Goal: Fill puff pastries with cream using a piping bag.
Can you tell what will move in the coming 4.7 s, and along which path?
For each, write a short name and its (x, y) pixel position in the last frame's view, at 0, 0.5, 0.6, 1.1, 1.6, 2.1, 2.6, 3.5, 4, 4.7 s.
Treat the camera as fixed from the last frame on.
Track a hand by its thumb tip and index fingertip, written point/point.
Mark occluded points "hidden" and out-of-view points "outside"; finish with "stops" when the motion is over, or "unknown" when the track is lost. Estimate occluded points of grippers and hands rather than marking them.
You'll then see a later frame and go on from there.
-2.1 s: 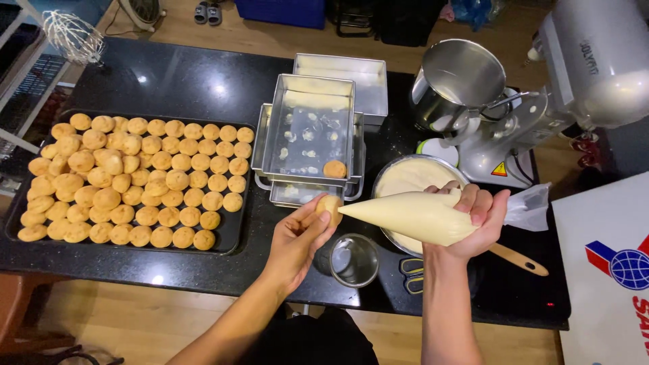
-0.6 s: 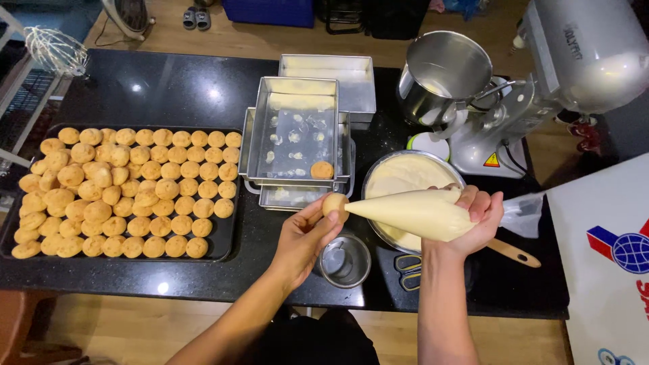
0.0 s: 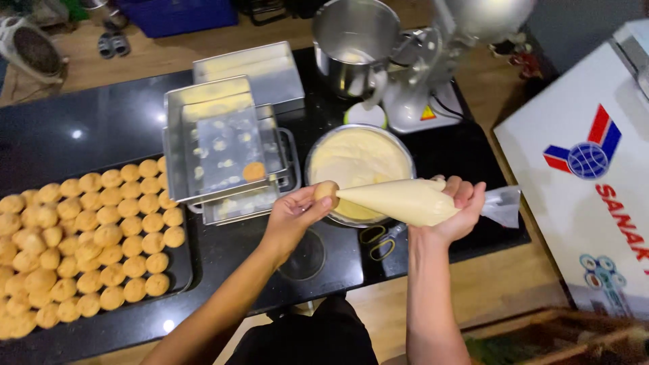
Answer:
cream-filled piping bag: (414, 202) (436, 206) (439, 208) (465, 218) (451, 203) (414, 172) (398, 164) (316, 178) (329, 184) (346, 190)
round golden puff pastry: (326, 194) (346, 198) (344, 196) (350, 212) (224, 163) (226, 171) (231, 177) stops
round golden puff pastry: (174, 236) (174, 236) (174, 236) (174, 236) (174, 236) (174, 236) (174, 236) (201, 218) (232, 213) (260, 210)
left hand: (326, 202)/(330, 187) (350, 206)/(349, 187) (347, 202)/(349, 187) (347, 228)/(362, 204) (234, 169)/(224, 149) (231, 192)/(226, 151) (115, 178)/(119, 187) (178, 229)/(179, 215) (212, 228)/(217, 202) (247, 224)/(249, 197)
right hand: (486, 185)/(458, 208) (508, 199)/(476, 213) (516, 205)/(484, 217) (556, 228)/(514, 236) (534, 206)/(498, 214) (494, 159)/(459, 182) (453, 148)/(438, 170) (372, 144)/(350, 165) (394, 143)/(373, 178) (411, 140)/(395, 182)

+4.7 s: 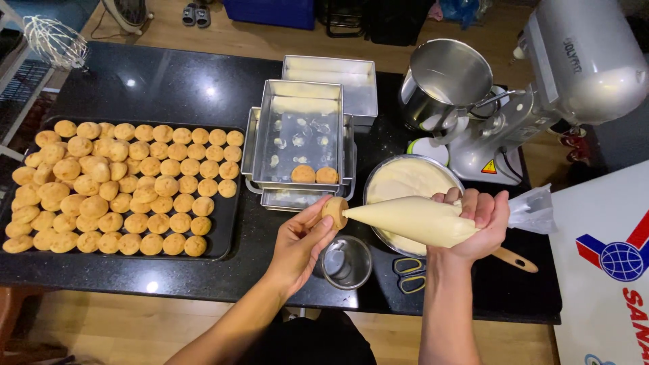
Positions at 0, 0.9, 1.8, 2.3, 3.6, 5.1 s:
cream-filled piping bag: (426, 220) (450, 232) (532, 291) (532, 291) (498, 228) (471, 182)
round golden puff pastry: (335, 212) (360, 212) (401, 242) (406, 255) (282, 173) (277, 171)
left hand: (328, 221)/(332, 197) (361, 225)/(361, 198) (400, 256)/(420, 236) (402, 270)/(427, 250) (285, 193)/(288, 154) (476, 183)/(481, 152)
right hand: (508, 196)/(480, 229) (529, 230)/(504, 243) (626, 339)/(589, 329) (625, 339)/(588, 329) (601, 246)/(559, 242) (499, 164)/(470, 165)

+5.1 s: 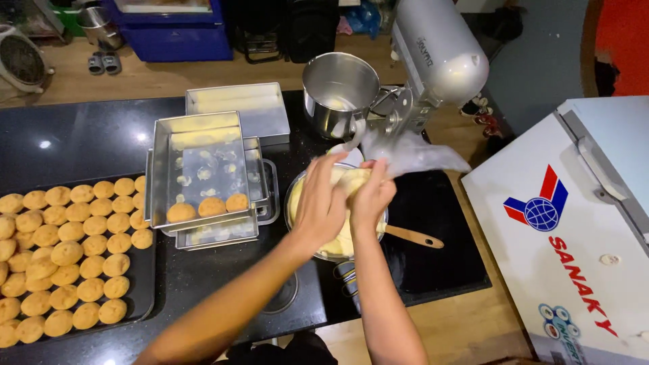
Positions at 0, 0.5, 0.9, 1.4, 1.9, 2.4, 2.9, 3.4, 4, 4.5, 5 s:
cream-filled piping bag: (355, 182) (352, 200) (391, 205) (380, 209) (400, 222) (398, 260) (390, 268) (361, 238) (363, 228) (370, 227) (369, 223)
round golden puff pastry: (142, 238) (142, 238) (142, 238) (142, 238) (142, 238) (142, 230) (145, 225) (278, 217) (281, 220) (288, 217) (290, 215)
left hand: (351, 184)/(348, 154) (340, 213)/(355, 194) (370, 233)/(373, 188) (361, 233)/(367, 201) (106, 239)/(100, 238) (142, 229)/(138, 223) (136, 229)/(128, 218) (263, 219)/(274, 202) (277, 231)/(278, 205) (284, 227)/(285, 203) (287, 224)/(288, 201)
right hand: (379, 160)/(359, 166) (369, 170)/(347, 163) (442, 197)/(411, 195) (423, 193)/(403, 213) (435, 224)/(428, 229) (456, 292)/(426, 278) (453, 298)/(419, 288) (423, 239)/(389, 232) (426, 219)/(395, 235) stops

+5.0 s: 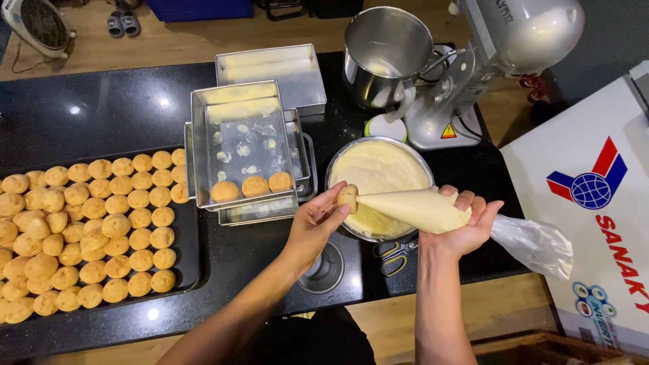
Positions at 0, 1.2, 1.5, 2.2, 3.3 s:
cream-filled piping bag: (432, 210) (434, 214) (438, 214) (475, 244) (482, 262)
round golden puff pastry: (347, 199) (350, 201) (352, 201) (366, 204) (385, 220)
left hand: (347, 209)/(345, 184) (348, 211)/(348, 185) (353, 212)/(351, 186) (365, 216)/(371, 192) (384, 232)/(390, 213)
right hand: (504, 207)/(468, 222) (510, 209)/(473, 226) (512, 217)/(475, 229) (548, 268)/(508, 267) (550, 290)/(515, 286)

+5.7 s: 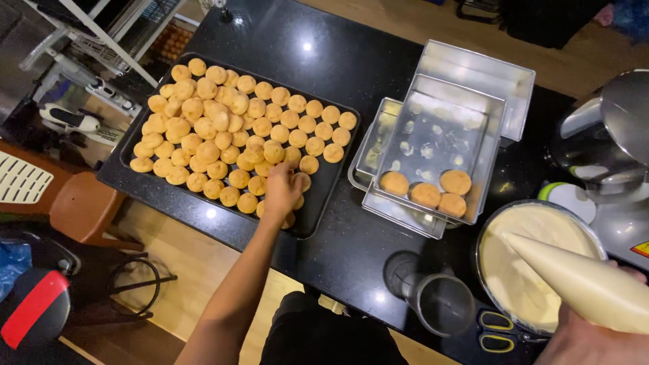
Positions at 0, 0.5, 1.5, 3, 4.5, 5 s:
cream-filled piping bag: (588, 284) (540, 263) (557, 291) (624, 349) outside outside
round golden puff pastry: (308, 164) (306, 170) (437, 236) (509, 264) (533, 302) (530, 334)
left hand: (300, 176)/(296, 165) (307, 170)/(306, 159) (427, 251)/(433, 218) (508, 275)/(509, 246) (531, 318)/(537, 292) (515, 339)/(550, 332)
right hand: outside (629, 288)/(594, 282) outside/(629, 339) outside outside outside

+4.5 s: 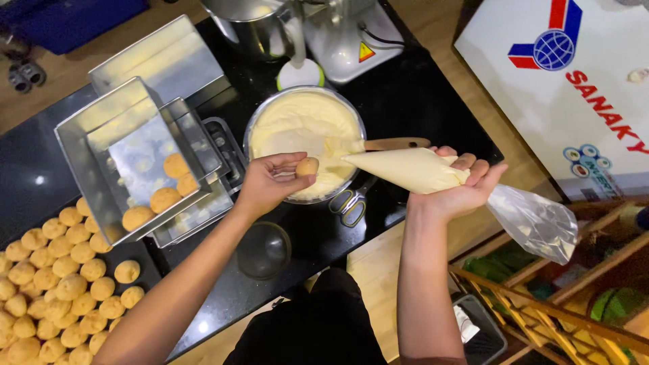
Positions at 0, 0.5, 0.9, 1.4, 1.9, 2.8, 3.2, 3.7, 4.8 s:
cream-filled piping bag: (424, 170) (435, 176) (430, 176) (409, 161) (407, 167) (453, 177) (419, 153) (412, 119) (237, 183)
round golden puff pastry: (307, 167) (330, 186) (308, 184) (149, 166) (257, 158) (313, 188) (171, 166) (169, 173) (169, 173)
round golden puff pastry: (132, 297) (132, 297) (132, 297) (132, 297) (132, 297) (132, 297) (132, 297) (132, 297) (128, 275)
left hand: (311, 180)/(307, 157) (327, 200)/(337, 173) (307, 199)/(310, 174) (154, 172)/(146, 157) (249, 167)/(253, 153) (315, 210)/(311, 175) (183, 167)/(149, 152) (108, 230)/(98, 226) (128, 283)/(125, 268)
right hand: (510, 172)/(467, 185) (519, 181)/(477, 193) (513, 178)/(472, 190) (490, 154)/(454, 170) (489, 158)/(452, 174) (533, 183)/(498, 188) (496, 140)/(462, 160) (434, 81)/(423, 94) (273, 130)/(257, 173)

